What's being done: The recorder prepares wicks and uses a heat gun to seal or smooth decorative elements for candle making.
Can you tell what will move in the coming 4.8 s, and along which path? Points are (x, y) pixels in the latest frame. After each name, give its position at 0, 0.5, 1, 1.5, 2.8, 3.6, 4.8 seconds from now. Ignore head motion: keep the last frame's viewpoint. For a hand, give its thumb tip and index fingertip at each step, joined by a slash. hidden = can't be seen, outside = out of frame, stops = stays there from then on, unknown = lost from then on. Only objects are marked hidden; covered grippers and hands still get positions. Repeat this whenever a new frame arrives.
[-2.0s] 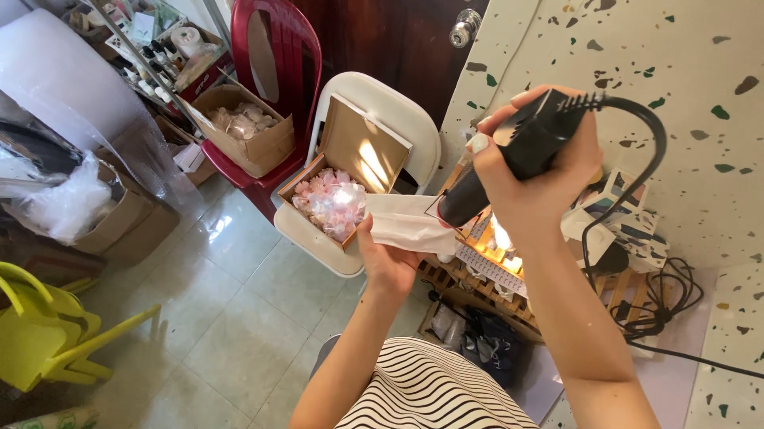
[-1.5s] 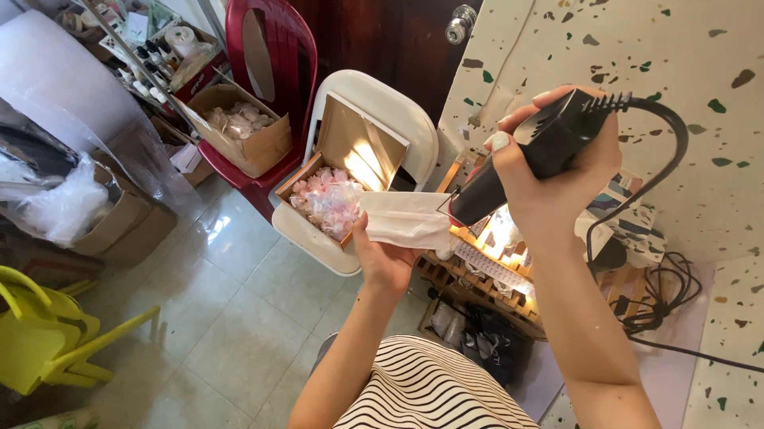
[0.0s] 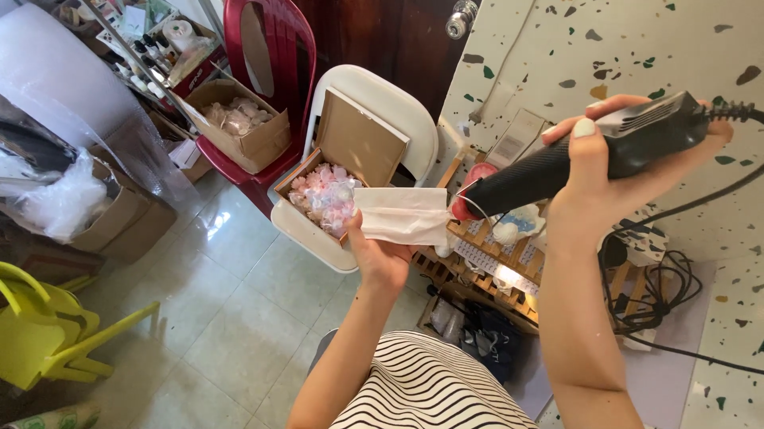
black heat gun with red nozzle: (573, 161) (593, 162) (494, 267) (482, 246) (602, 283) (605, 263) hidden
white folded paper tissue: (401, 216) (402, 217) (401, 219) (401, 220) (410, 238) (382, 244) (241, 409)
clear plastic pipette: (427, 211) (428, 213) (431, 217) (430, 218) (443, 233) (427, 233) (280, 368)
left hand: (355, 213)/(384, 193) (356, 214)/(387, 195) (383, 219)/(398, 205) (385, 217)/(397, 205) (381, 231)/(399, 221) (357, 248)/(374, 228) outside/(235, 389)
right hand: (584, 137)/(694, 112) (594, 131)/(680, 102) (462, 218)/(465, 209) (456, 229)/(464, 214) (654, 318)/(631, 314) (608, 277)/(594, 272) (317, 357)/(292, 359)

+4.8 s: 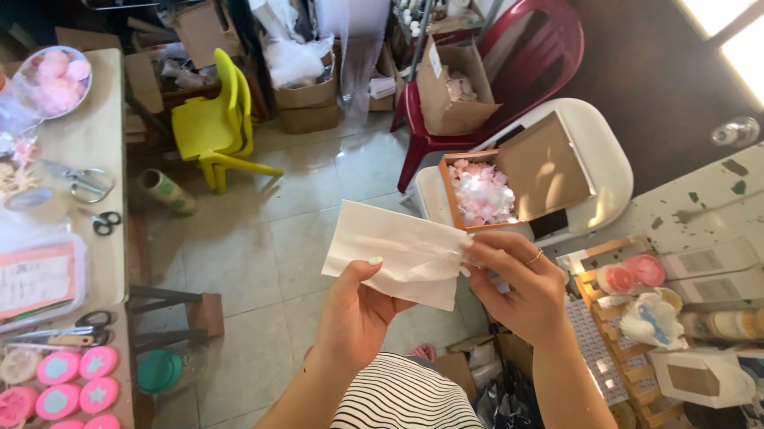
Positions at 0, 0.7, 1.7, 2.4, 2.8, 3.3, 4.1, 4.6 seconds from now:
white folded paper tissue: (396, 253) (352, 283) (184, 308) (94, 349) (76, 376) outside outside outside
clear plastic pipette: (444, 248) (402, 274) (234, 247) (110, 277) (101, 296) (59, 373) outside outside
left hand: (371, 261)/(395, 240) (327, 297)/(349, 270) (169, 327)/(177, 298) (87, 379)/(71, 359) (82, 399)/(62, 382) outside outside outside
right hand: (470, 263)/(467, 245) (436, 284)/(436, 262) (266, 218)/(251, 207) (139, 232)/(124, 226) (125, 244)/(103, 241) (76, 333)/(62, 335) outside outside

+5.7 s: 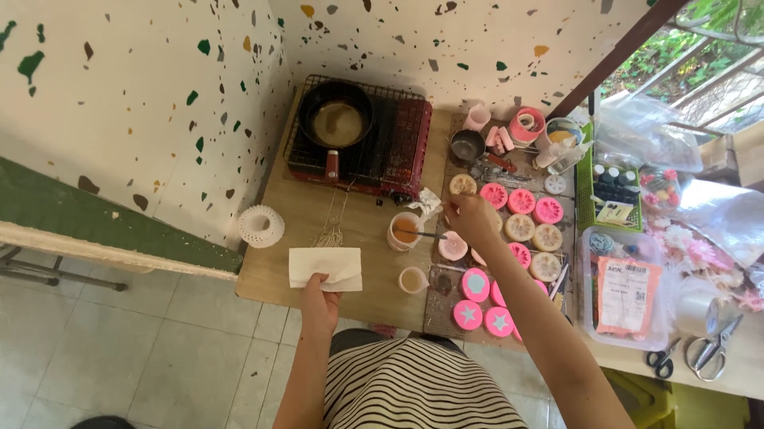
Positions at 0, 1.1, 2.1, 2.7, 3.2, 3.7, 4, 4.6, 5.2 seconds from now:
white folded paper tissue: (326, 268) (325, 267) (325, 270) (327, 270) (327, 269) (327, 271) (326, 271) (333, 272) (412, 232)
clear plastic pipette: (432, 212) (435, 215) (436, 216) (440, 219) (440, 222) (440, 222) (438, 223) (440, 223) (451, 240)
left hand: (323, 272)/(324, 263) (323, 271)/(323, 262) (324, 273)/(324, 267) (324, 274)/(325, 267) (325, 273)/(326, 266) (325, 274)/(325, 267) (324, 277)/(324, 267) (332, 276)/(332, 267) (404, 250)/(411, 245)
right hand: (444, 203)/(449, 202) (449, 205)/(452, 201) (455, 205)/(456, 199) (466, 214)/(466, 207) (467, 215)/(470, 211) (464, 216)/(466, 211) (459, 216)/(462, 213) (469, 214)/(469, 212) (491, 246)/(483, 241)

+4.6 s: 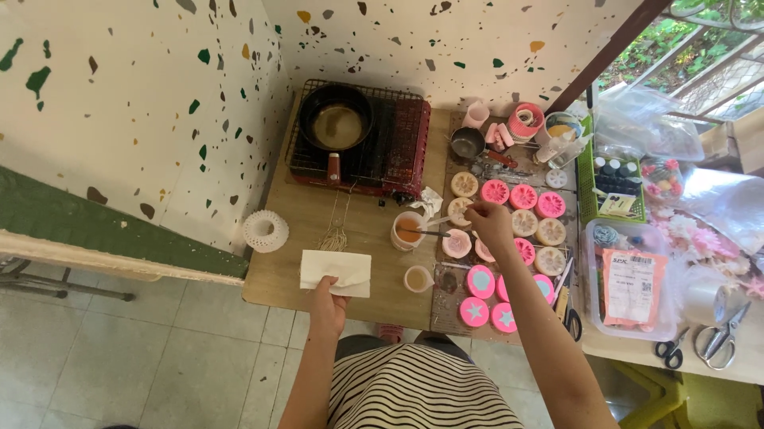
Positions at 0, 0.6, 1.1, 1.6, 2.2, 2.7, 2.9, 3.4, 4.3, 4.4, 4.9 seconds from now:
white folded paper tissue: (335, 273) (412, 230) (424, 239) (431, 276) (430, 265) (434, 255) (432, 251) (431, 251) (443, 266) (443, 266) (440, 261)
clear plastic pipette: (441, 220) (451, 236) (475, 248) (493, 287) (491, 281) (491, 269) (487, 268) (488, 271) (496, 275) (495, 275) (499, 268)
left hand: (334, 277)/(335, 268) (404, 248)/(411, 243) (400, 256)/(420, 236) (401, 307)/(416, 255) (405, 290)/(420, 243) (407, 272)/(430, 244) (409, 267)/(431, 242) (428, 256)/(430, 238) (452, 255)/(457, 246) (453, 256)/(458, 246) (451, 253)/(453, 231)
right hand: (469, 210)/(469, 209) (491, 241)/(482, 237) (533, 275)/(519, 249) (523, 319)/(554, 291) (526, 302)/(542, 284) (529, 292)/(534, 270) (518, 293)/(546, 258) (531, 287)/(521, 269) (522, 294)/(523, 270) (521, 293)/(522, 271) (525, 286)/(529, 256)

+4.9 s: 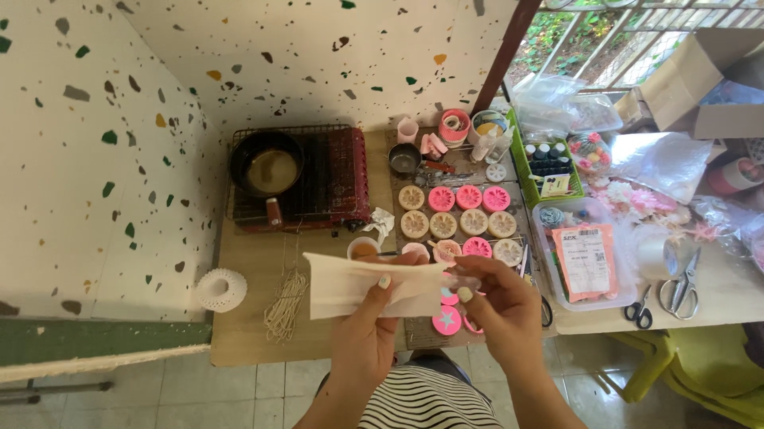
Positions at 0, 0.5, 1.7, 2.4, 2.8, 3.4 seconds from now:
white folded paper tissue: (374, 287) (383, 265) (298, 287) (297, 292) (300, 292) (306, 293)
clear plastic pipette: (437, 279) (426, 266) (388, 246) stops
left hand: (381, 278)/(381, 255) (385, 266)/(384, 258) (295, 292)/(294, 284) (296, 296)/(293, 288) (298, 296)/(296, 290) (305, 297)/(304, 292)
right hand: (463, 292)/(461, 261) (453, 265)/(443, 260) (404, 241)/(406, 236) (406, 240)/(406, 239) (406, 241)/(408, 240) (407, 245)/(409, 244)

